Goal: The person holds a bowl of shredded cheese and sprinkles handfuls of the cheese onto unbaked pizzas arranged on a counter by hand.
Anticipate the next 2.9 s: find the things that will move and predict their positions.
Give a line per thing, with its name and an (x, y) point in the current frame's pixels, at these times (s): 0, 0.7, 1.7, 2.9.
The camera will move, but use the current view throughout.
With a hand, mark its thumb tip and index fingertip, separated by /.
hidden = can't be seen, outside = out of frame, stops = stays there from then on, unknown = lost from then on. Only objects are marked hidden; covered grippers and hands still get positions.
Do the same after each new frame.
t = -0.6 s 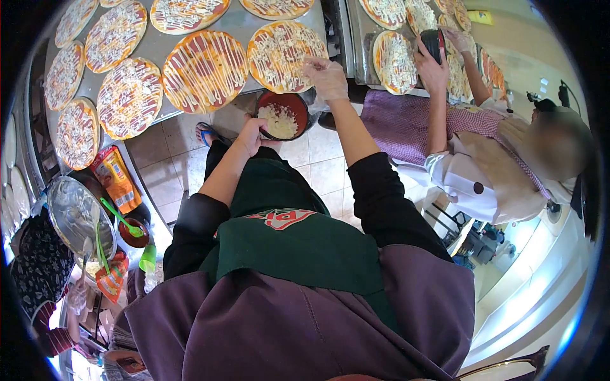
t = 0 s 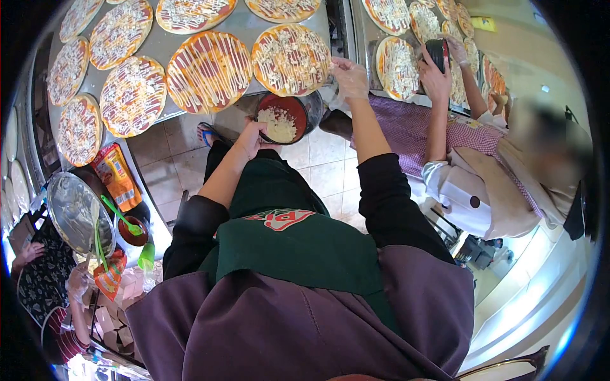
red and black bowl of shredded cheese: (282, 118) (272, 125) (237, 107) (198, 85)
left hand: (269, 128)/(263, 118) (257, 136)/(251, 125) (215, 128)/(207, 103) (187, 105)/(178, 93)
right hand: (332, 65)/(331, 61) (323, 58)/(323, 53) (243, 102)/(241, 89) (200, 89)/(199, 77)

